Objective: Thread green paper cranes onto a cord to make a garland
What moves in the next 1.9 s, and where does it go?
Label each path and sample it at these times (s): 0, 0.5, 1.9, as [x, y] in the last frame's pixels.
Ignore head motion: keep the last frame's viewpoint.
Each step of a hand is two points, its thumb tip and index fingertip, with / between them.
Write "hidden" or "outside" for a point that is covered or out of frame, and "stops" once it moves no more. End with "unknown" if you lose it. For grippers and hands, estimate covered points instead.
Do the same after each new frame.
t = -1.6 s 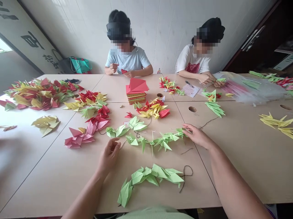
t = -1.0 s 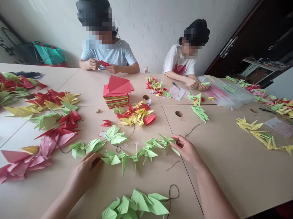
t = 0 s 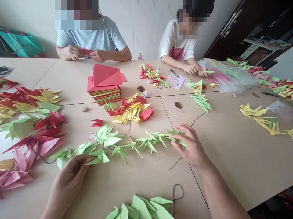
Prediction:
right hand: [174, 140]/[171, 137] [162, 151]/[161, 141] [120, 192]/[120, 165]

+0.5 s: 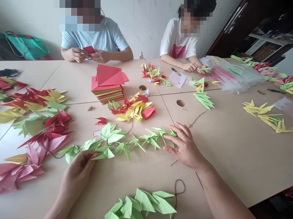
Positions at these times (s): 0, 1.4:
right hand: [163, 147]/[163, 137] [124, 184]/[124, 159]

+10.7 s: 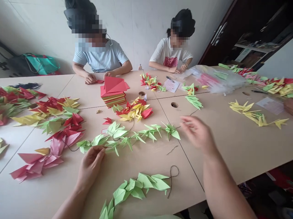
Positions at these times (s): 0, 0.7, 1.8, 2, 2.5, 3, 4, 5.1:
green paper crane garland on cord: [140, 136] [139, 137] [137, 137] [136, 137] [135, 138] [134, 139] [123, 142] [125, 131]
left hand: [107, 149]/[105, 150] [104, 147]/[102, 150] [104, 148]/[103, 152] [104, 148]/[103, 153] [103, 148]/[102, 154] [102, 150]/[102, 155] [97, 113]/[98, 117] [112, 133]/[106, 126]

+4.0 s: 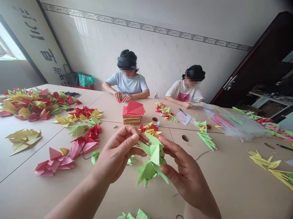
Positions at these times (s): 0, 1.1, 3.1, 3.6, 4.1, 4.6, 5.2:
green paper crane garland on cord: [152, 161] [153, 152] [152, 148] [148, 146] [143, 149] [143, 149] [147, 158]
thin wire threading needle: [176, 195] hidden [179, 191] [173, 174] hidden hidden [172, 145]
left hand: [139, 134]/[139, 137] [144, 151]/[146, 146] [146, 132]/[148, 133] [147, 135]/[145, 133] [144, 134]/[143, 132] [142, 135]/[140, 134] [144, 145]/[149, 135]
right hand: [158, 165]/[159, 138] [160, 154]/[160, 145] [187, 192]/[180, 195] [178, 173]/[171, 172] [162, 171]/[155, 170] [159, 168]/[156, 173] [168, 151]/[166, 151]

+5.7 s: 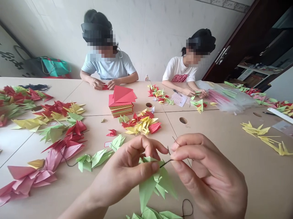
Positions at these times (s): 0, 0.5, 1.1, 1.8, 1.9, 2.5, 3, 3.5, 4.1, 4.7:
green paper crane garland on cord: [153, 179] [153, 189] [142, 190] [142, 194] [141, 194] [137, 197] [141, 197] [140, 199] [142, 196] [154, 200]
thin wire threading needle: [181, 150] [184, 145] [188, 155] [175, 168] [174, 169] [168, 172] [173, 170] [175, 171] [184, 159] [184, 164]
left hand: [160, 164]/[149, 161] [167, 169]/[162, 174] [155, 155]/[154, 159] [151, 152]/[152, 159] [151, 151]/[152, 159] [150, 155]/[152, 163] [151, 152]/[153, 164] [152, 153]/[154, 167] [148, 149]/[150, 159] [162, 164]/[163, 173]
right hand: [175, 158]/[174, 162] [179, 153]/[178, 155] [193, 155]/[206, 116] [188, 173]/[192, 173] [188, 174]/[190, 173] [187, 176]/[193, 177] [197, 175]/[201, 174] [201, 177]/[213, 178] [210, 157]/[216, 156] [186, 162]/[195, 165]

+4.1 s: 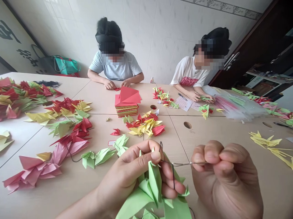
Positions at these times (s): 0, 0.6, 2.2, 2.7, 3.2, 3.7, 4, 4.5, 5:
green paper crane garland on cord: [151, 196] [164, 201] [153, 201] [154, 204] [153, 201] [162, 201] [166, 199] [167, 197] [155, 178]
thin wire threading needle: [195, 163] [194, 168] hidden hidden [205, 186] [211, 164] [209, 155] [207, 158] [224, 151]
left hand: [157, 150]/[159, 160] [172, 166]/[173, 175] [168, 164]/[173, 175] [171, 169]/[170, 176] [163, 157]/[166, 167] [170, 158]/[168, 164] [176, 159]/[169, 164] [176, 159]/[170, 165] [148, 132]/[150, 135]
right hand: [223, 163]/[231, 162] [195, 166]/[207, 169] unknown

